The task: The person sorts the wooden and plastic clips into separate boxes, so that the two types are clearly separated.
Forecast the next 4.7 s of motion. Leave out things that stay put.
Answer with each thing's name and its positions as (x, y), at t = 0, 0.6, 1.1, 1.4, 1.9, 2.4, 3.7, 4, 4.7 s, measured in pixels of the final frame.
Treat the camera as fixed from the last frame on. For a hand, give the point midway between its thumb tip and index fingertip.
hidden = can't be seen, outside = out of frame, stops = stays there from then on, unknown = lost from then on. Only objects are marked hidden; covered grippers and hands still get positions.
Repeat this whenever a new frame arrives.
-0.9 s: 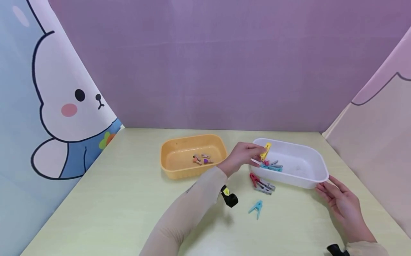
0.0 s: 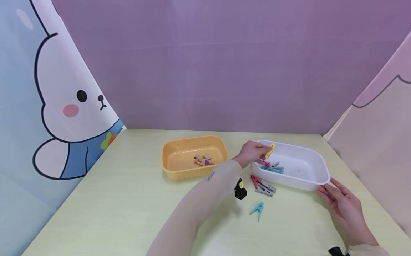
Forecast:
left hand: (270, 150) (264, 152) (266, 150) (267, 152) (265, 167) (259, 190) (258, 207) (257, 205) (254, 201)

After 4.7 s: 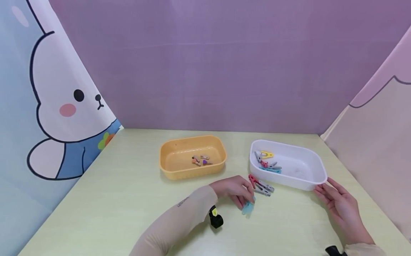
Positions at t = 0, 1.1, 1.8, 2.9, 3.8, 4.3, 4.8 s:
light blue plastic clip: (249, 208) (252, 182) (261, 165) (265, 145) (262, 146) (258, 164) (258, 164)
left hand: (253, 200) (252, 173) (257, 157) (260, 141) (257, 143) stops

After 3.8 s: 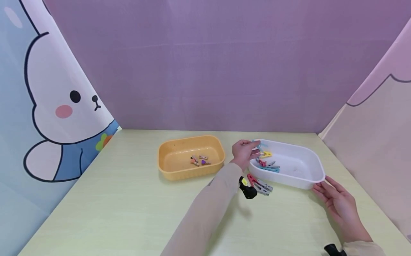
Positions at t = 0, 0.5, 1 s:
light blue plastic clip: (261, 145) (257, 164) (257, 164)

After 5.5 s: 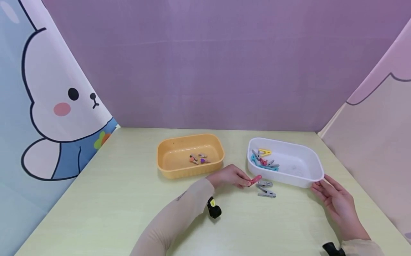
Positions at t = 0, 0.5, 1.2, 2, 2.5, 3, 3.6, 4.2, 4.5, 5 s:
red plastic clip: (255, 181) (256, 174) (258, 164) (265, 153) (262, 147) (262, 148) (263, 152) (259, 164) stops
left hand: (250, 184) (251, 180) (254, 171) (261, 160) (260, 152) (261, 150) (261, 151) (260, 151) (259, 154) (258, 165)

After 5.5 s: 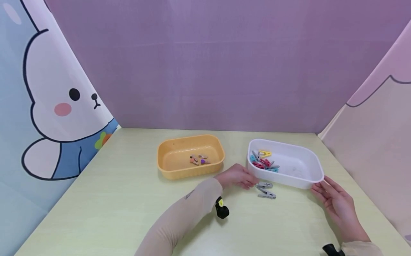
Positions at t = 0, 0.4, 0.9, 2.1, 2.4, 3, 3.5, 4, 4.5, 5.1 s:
gray plastic clip: (267, 195) (267, 195) (269, 197) (271, 199) (271, 197) (268, 181) (267, 166) (268, 156) (269, 148) (267, 145)
left hand: (257, 183) (259, 190) (261, 194) (262, 201) (262, 199) (262, 185) (261, 170) (262, 161) (265, 153) (264, 148)

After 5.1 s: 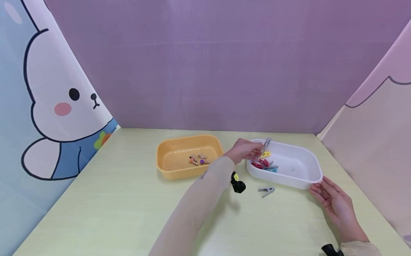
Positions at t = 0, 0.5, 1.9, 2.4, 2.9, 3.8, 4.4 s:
gray plastic clip: (266, 145) (264, 148) (256, 160) (254, 160) hidden hidden hidden
left hand: (264, 149) (261, 152) (261, 155) (258, 152) (257, 163) (264, 185) (266, 192)

